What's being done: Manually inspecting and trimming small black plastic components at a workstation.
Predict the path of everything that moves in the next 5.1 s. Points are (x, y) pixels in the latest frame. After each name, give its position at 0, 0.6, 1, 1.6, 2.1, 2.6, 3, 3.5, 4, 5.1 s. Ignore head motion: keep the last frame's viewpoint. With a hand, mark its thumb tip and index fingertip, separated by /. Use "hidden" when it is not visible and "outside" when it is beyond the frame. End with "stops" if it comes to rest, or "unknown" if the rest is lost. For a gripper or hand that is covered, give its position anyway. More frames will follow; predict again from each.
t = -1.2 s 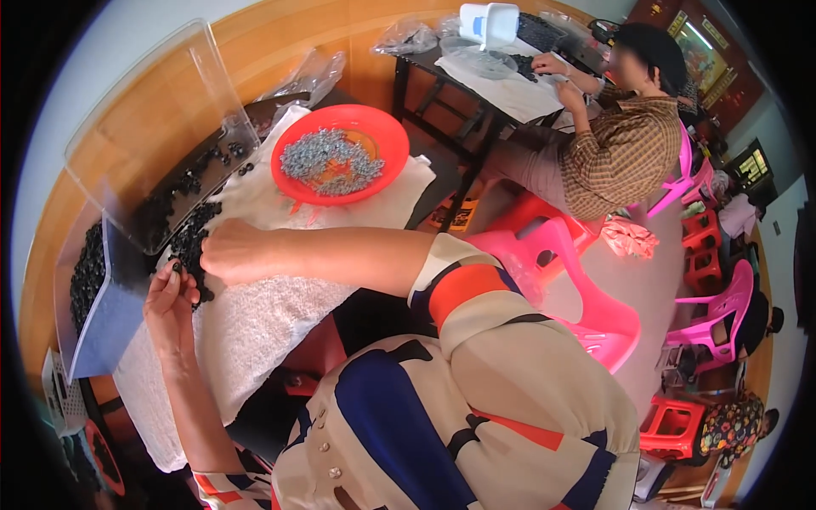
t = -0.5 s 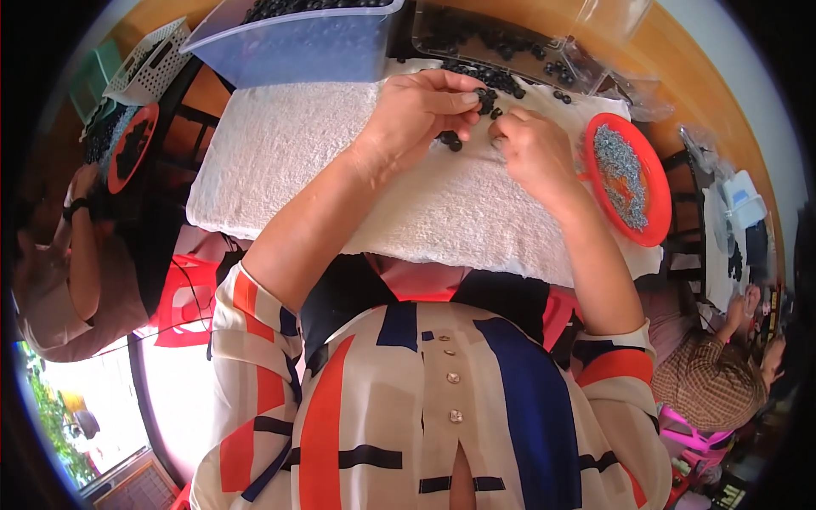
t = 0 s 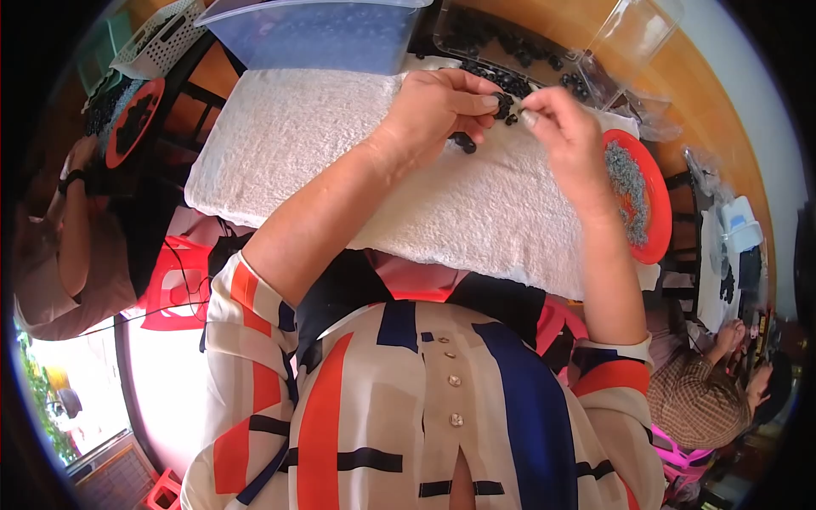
small black plastic component: (501, 99) (499, 87) (501, 84) (498, 85) (496, 83) (491, 85) (496, 87) (511, 95) hidden hidden
left hand: (493, 98)/(495, 97) (491, 92)/(492, 88) (492, 90)/(492, 86) (489, 87)/(492, 86) (483, 84)/(487, 86) (477, 84)/(484, 83) (475, 72)/(490, 84) (489, 79)/(497, 96) (525, 143)/(518, 159) (489, 96)/(488, 88)
right hand: (529, 119)/(530, 111) (524, 84)/(514, 68) (517, 87)/(511, 76) (511, 87)/(502, 75) (508, 86)/(500, 73) (487, 99)/(498, 74) (494, 94)/(505, 76) (502, 98)/(513, 87) outside (522, 78)/(505, 81)

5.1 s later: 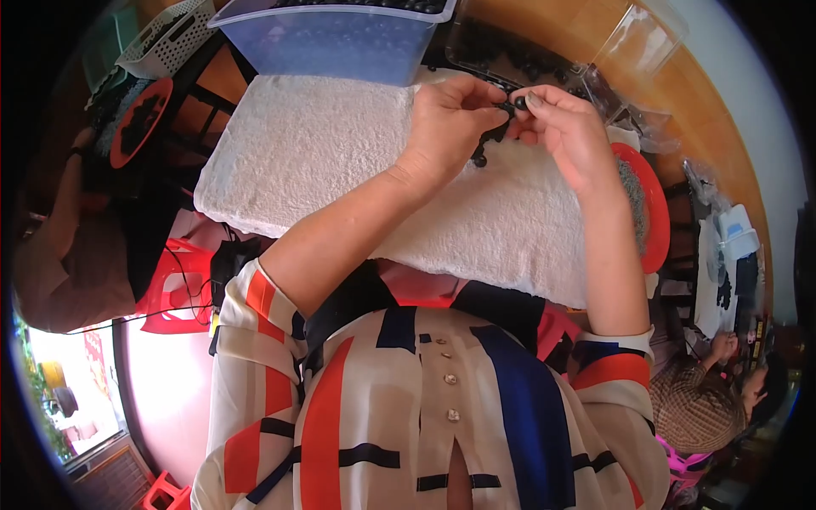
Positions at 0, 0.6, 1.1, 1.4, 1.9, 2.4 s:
small black plastic component: (519, 102) (516, 113) (512, 108) (488, 84) (493, 89) (501, 103)
left hand: (500, 113)/(499, 104) (506, 106)/(503, 110) (499, 99)/(504, 110) (477, 78)/(483, 88) (480, 81)/(491, 87) (491, 98)/(498, 101)
right hand: (531, 95)/(515, 97) (532, 111)/(520, 108) (523, 115)/(518, 100) (564, 123)/(558, 114) (595, 148)/(589, 140) (566, 130)/(557, 121)

